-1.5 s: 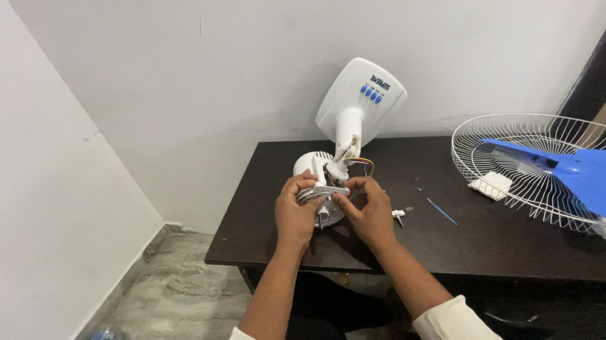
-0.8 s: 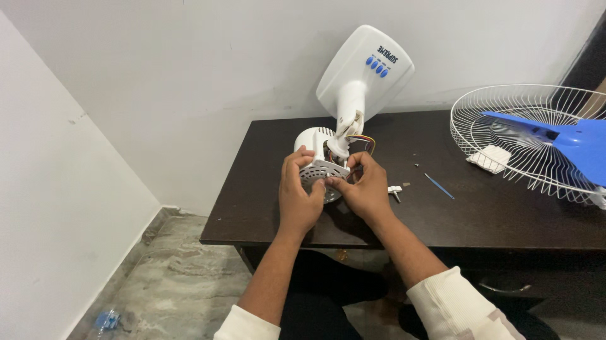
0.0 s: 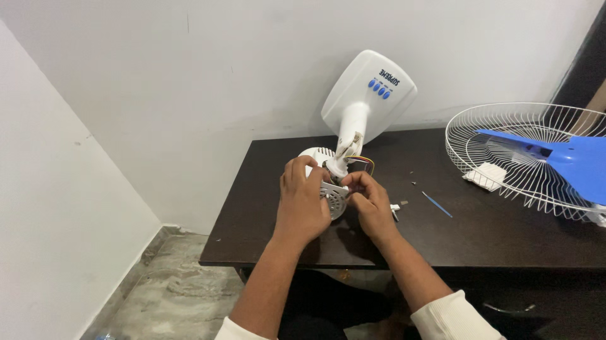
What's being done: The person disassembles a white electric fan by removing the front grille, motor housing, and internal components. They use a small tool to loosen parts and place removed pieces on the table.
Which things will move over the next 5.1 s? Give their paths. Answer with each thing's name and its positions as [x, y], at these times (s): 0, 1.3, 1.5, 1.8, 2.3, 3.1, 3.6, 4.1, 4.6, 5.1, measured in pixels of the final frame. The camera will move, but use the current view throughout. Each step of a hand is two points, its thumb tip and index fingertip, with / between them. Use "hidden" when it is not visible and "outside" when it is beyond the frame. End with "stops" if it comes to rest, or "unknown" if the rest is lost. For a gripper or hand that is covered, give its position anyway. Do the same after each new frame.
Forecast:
white fan body with motor and base: [347, 149] [349, 150] [350, 151] [350, 150] [351, 152] [355, 155] [355, 154] [356, 154] [375, 166] [375, 164]
small blue pry tool: hidden [369, 205] [366, 205] [364, 203] [363, 205] [363, 194] [364, 182] [380, 194] hidden hidden
left hand: [321, 198]/[326, 177] [350, 203]/[341, 189] [351, 205]/[342, 190] [351, 203]/[345, 184] [351, 205]/[344, 190] [352, 210]/[347, 190] [349, 207]/[348, 194] [352, 207]/[349, 194] [361, 215]/[362, 202] [360, 215]/[360, 201]
right hand: [354, 197]/[345, 184] [382, 200]/[378, 191] [374, 210]/[374, 203] [375, 210]/[374, 204] [372, 210]/[371, 204] [363, 190]/[364, 193] [358, 180]/[361, 186] [377, 190]/[374, 193] [499, 220]/[461, 261] unknown

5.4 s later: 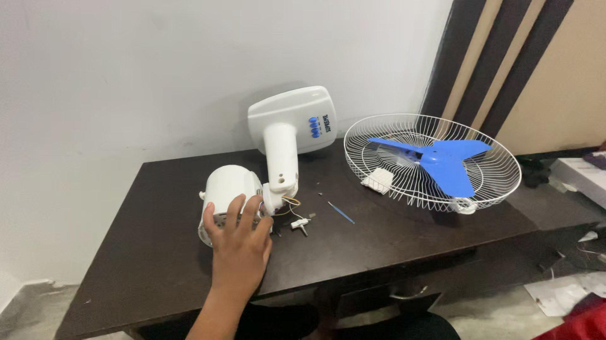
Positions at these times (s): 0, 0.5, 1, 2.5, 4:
white fan body with motor and base: [280, 183] [274, 184] [281, 187] [273, 185] [266, 183]
small blue pry tool: hidden hidden hidden [292, 199] [222, 216]
left hand: [271, 238]/[271, 222] [267, 238]/[249, 198] [237, 231]/[208, 207] [230, 234]/[211, 226] [221, 232]/[211, 217]

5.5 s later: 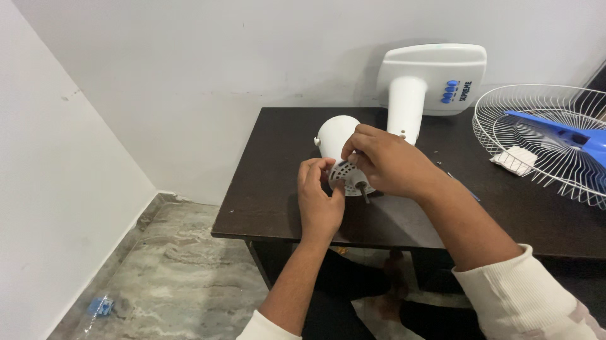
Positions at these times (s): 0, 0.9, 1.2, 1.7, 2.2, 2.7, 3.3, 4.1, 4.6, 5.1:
white fan body with motor and base: [401, 132] [403, 121] [399, 120] [399, 124] [397, 129] [395, 128] [394, 124] [401, 133] stops
small blue pry tool: hidden [345, 157] [341, 159] [336, 163] [331, 170] [337, 168] [344, 166] [396, 151] [371, 171] [364, 167]
left hand: [342, 183]/[335, 165] [343, 185]/[333, 171] [341, 186]/[331, 165] [362, 199]/[322, 157] [333, 185]/[330, 162] [341, 188]/[333, 168] [341, 191]/[335, 172] [353, 181]/[346, 164] stops
right hand: [350, 159]/[351, 155] [347, 151]/[354, 147] [344, 152]/[348, 148] [340, 158]/[342, 156] [334, 161]/[338, 159] [334, 165]/[338, 161] [352, 159]/[354, 156] [409, 153]/[410, 152] [379, 172]/[381, 168] [375, 161]/[373, 159]

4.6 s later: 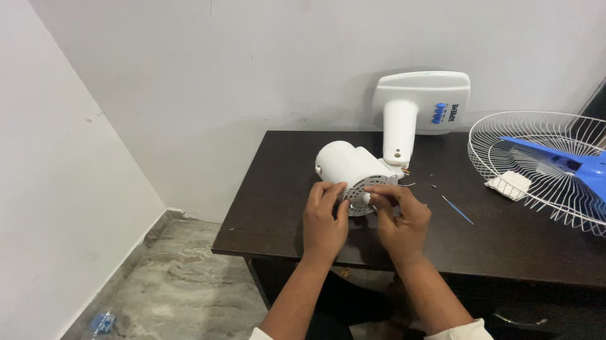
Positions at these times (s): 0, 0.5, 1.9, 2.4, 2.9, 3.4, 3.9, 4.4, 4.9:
white fan body with motor and base: [395, 158] [393, 158] [381, 140] [381, 141] [387, 143] [378, 150] [380, 159] [387, 160] [398, 168]
small blue pry tool: [365, 191] [359, 187] [368, 189] [376, 194] [381, 194] [393, 211] [449, 187] [446, 237] [437, 240]
left hand: [347, 202]/[345, 185] [349, 200]/[341, 182] [374, 202]/[360, 192] [382, 204]/[368, 197] [352, 154]/[350, 151] [393, 164]/[374, 160] [398, 177]/[377, 167] [403, 176]/[380, 166] [403, 184]/[396, 172]
right hand: [373, 192]/[374, 188] [369, 181]/[367, 180] [370, 175]/[372, 174] [375, 181]/[378, 180] [376, 185]/[382, 183] [390, 198]/[397, 199] [471, 175]/[463, 175] [450, 216]/[435, 215] [433, 226]/[441, 238]

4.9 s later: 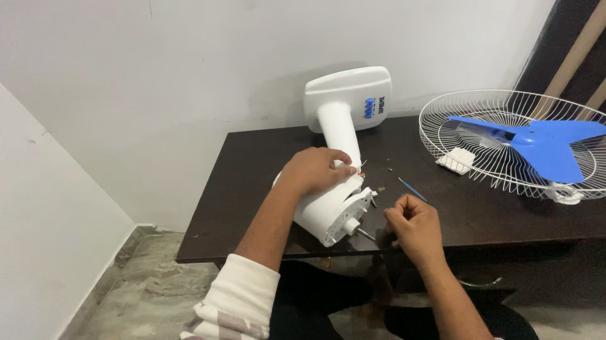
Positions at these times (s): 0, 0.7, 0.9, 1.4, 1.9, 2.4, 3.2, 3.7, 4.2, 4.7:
white fan body with motor and base: [347, 159] [339, 168] [339, 168] [340, 166] [352, 171] [347, 165] [362, 165] [361, 164] [350, 154] [324, 148]
small blue pry tool: [392, 222] [382, 228] [379, 229] [370, 231] [360, 232] [350, 234] hidden hidden hidden [354, 229]
left hand: [353, 173]/[347, 162] [301, 147]/[300, 150] [266, 190]/[265, 182] [301, 237]/[289, 229] [289, 215]/[285, 206] [283, 208]/[281, 209] [296, 213]/[283, 193] [342, 145]/[328, 127] [325, 163]/[320, 149] [296, 169]/[292, 153]
right hand: [388, 210]/[395, 220] [375, 207]/[367, 217] [379, 210]/[366, 212] [347, 212]/[350, 209] [343, 218]/[350, 224] [351, 218]/[345, 210] [335, 226]/[344, 233] [342, 227]/[345, 229] [334, 237]/[345, 235] [337, 230]/[342, 216]

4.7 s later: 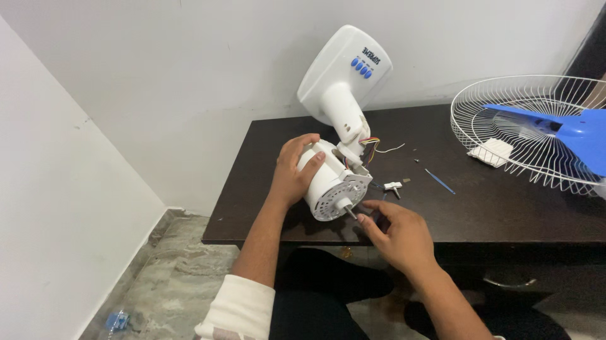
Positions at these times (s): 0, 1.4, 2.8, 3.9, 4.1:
white fan body with motor and base: [351, 135] [362, 127] [307, 155] [321, 162] [322, 151]
small blue pry tool: [379, 219] hidden [396, 204] [420, 205] [420, 202]
left hand: [321, 156]/[318, 140] [323, 159]/[330, 139] [315, 159]/[318, 154] [321, 161]/[300, 143] [344, 183]/[341, 156]
right hand: [360, 219]/[366, 205] [370, 183]/[380, 181] [365, 209]/[382, 197] [396, 201]/[404, 195] [435, 196]/[430, 180]

